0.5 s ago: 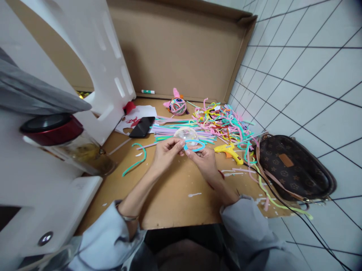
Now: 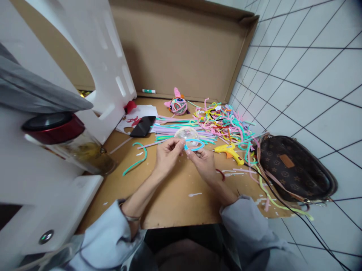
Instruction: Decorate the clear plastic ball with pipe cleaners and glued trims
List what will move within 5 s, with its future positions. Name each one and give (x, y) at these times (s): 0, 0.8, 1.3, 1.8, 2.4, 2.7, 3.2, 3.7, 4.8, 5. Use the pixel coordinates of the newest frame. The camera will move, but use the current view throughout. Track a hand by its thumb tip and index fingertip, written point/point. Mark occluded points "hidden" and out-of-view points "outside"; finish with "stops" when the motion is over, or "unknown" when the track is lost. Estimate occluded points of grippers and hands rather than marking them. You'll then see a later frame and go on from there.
blue pipe cleaner loop: (194, 145) (192, 144) (193, 141) (187, 135) (189, 140) (190, 143) (191, 145) (196, 152) stops
left hand: (186, 141)/(183, 149) (186, 140)/(183, 148) (192, 145)/(186, 152) (185, 138)/(182, 146) (186, 142)/(180, 153) (189, 147)/(183, 157) (193, 146)/(185, 154) (195, 154)/(187, 163) (199, 156)/(191, 164) (198, 156)/(190, 163)
right hand: (185, 151)/(186, 156) (185, 150)/(188, 157) (190, 146)/(190, 156) (190, 150)/(190, 155) (189, 152)/(189, 158) (198, 143)/(191, 152) (197, 147)/(193, 143) (199, 146)/(198, 147) stops

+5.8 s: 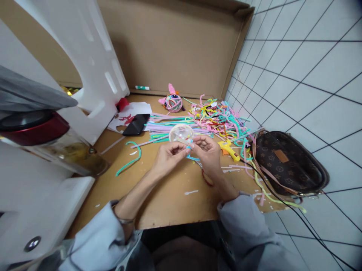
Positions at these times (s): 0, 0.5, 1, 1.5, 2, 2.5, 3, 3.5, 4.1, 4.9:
blue pipe cleaner loop: (193, 156) (192, 154) (193, 155) (193, 150) (193, 146) stops
left hand: (193, 151)/(189, 153) (190, 149)/(184, 153) (190, 150)/(185, 153) (188, 147)/(184, 148) (187, 143)/(183, 146) (186, 143)/(184, 143) (185, 142)/(182, 143) (186, 143)/(183, 145) (188, 144)/(185, 148) (187, 145)/(184, 148)
right hand: (189, 144)/(192, 140) (198, 140)/(192, 136) (193, 144)/(184, 141) (187, 147)/(183, 146) (187, 147)/(185, 146) (186, 148)/(186, 146) (187, 147)/(192, 139) (182, 150)/(188, 138) (184, 150)/(189, 140) (182, 150)/(185, 153)

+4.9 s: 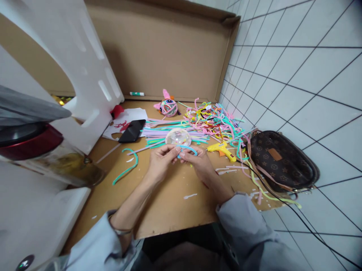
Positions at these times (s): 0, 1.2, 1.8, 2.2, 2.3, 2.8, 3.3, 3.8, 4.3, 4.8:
blue pipe cleaner loop: (188, 151) (174, 145) (165, 140) (169, 141) (171, 141) (180, 142) (178, 141) (182, 142) (183, 144) (185, 146)
long blue pipe cleaner: hidden hidden hidden (145, 79) (148, 56) (216, 131) (202, 177) (189, 152) (187, 154) (181, 152)
left hand: (183, 149)/(180, 152) (168, 142)/(166, 150) (157, 137)/(159, 147) (162, 138)/(162, 147) (164, 139)/(163, 146) (174, 141)/(172, 145) (173, 141)/(172, 143) (176, 143)/(175, 144) (178, 144)/(177, 145) (180, 146)/(177, 142)
right hand: (178, 154)/(182, 157) (159, 123)/(155, 124) (164, 129)/(158, 131) (146, 81)/(143, 84) (150, 70)/(143, 67) (215, 138)/(214, 129) (183, 146)/(185, 147) (183, 149)/(181, 152) (182, 151)/(179, 148) (182, 152)/(176, 150)

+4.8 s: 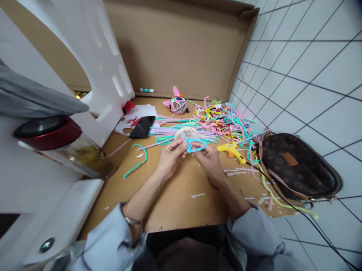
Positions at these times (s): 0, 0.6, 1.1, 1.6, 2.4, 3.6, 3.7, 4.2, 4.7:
left hand: (191, 145)/(188, 141) (190, 145)/(184, 142) (194, 147)/(189, 143) (193, 147)/(189, 145) (187, 139)/(185, 148) (189, 142)/(188, 149) (190, 143)/(188, 149) (192, 145)/(189, 147) (192, 146)/(190, 142)
right hand: (192, 151)/(187, 148) (191, 153)/(185, 149) (191, 148)/(190, 151) (192, 147)/(192, 154) (189, 149)/(189, 152) (191, 147)/(191, 151) (191, 147)/(191, 151) (193, 148)/(192, 154) (192, 149)/(189, 154)

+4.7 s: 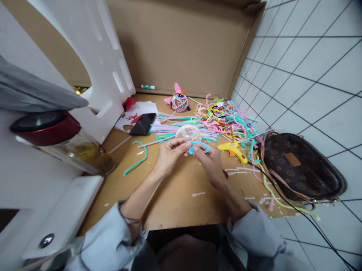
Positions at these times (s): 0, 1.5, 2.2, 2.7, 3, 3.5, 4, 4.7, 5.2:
blue pipe cleaner loop: (199, 147) (195, 143) (195, 143) (194, 141) (188, 138) (182, 136) (189, 145) (200, 152) (197, 145)
long blue pipe cleaner: (191, 151) (188, 149) (188, 149) (190, 145) (188, 144) (218, 164) (234, 135) (196, 142) (190, 143)
left hand: (194, 144)/(192, 141) (190, 141)/(185, 143) (189, 141)/(185, 148) (194, 143)/(188, 150) (190, 139)/(185, 146) (183, 137)/(179, 145) (191, 145)/(183, 153) (199, 153)/(191, 160) (195, 146)/(191, 153)
right hand: (194, 148)/(190, 152) (189, 150)/(193, 157) (189, 151)/(193, 158) (191, 148)/(193, 157) (190, 150)/(187, 150) (198, 153)/(195, 155) (194, 136)/(193, 139) (196, 135)/(193, 137) (190, 140)/(188, 142)

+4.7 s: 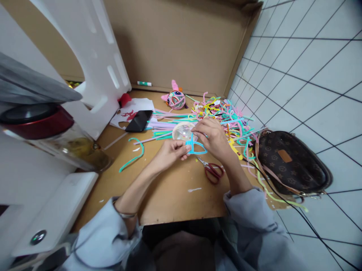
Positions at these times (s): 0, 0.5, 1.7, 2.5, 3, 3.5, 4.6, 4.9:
blue pipe cleaner loop: (196, 148) (194, 141) (186, 132) (184, 135) (185, 135) (185, 136) (182, 132) (183, 130)
long blue pipe cleaner: (193, 139) (187, 138) (180, 132) (180, 140) (179, 141) (179, 142) (179, 138) (182, 136)
left hand: (196, 149)/(188, 156) (191, 141)/(187, 149) (185, 133)/(176, 145) (183, 133)/(181, 132) (181, 131)/(179, 137) (181, 131)/(179, 140) (181, 131)/(175, 141) (185, 135)/(181, 140)
right hand: (193, 131)/(190, 133) (187, 136)/(185, 138) (182, 136)/(185, 145) (181, 140)/(182, 145) (176, 141)/(183, 146) (178, 141)/(183, 145) (180, 138)/(182, 147) (182, 137)/(184, 147)

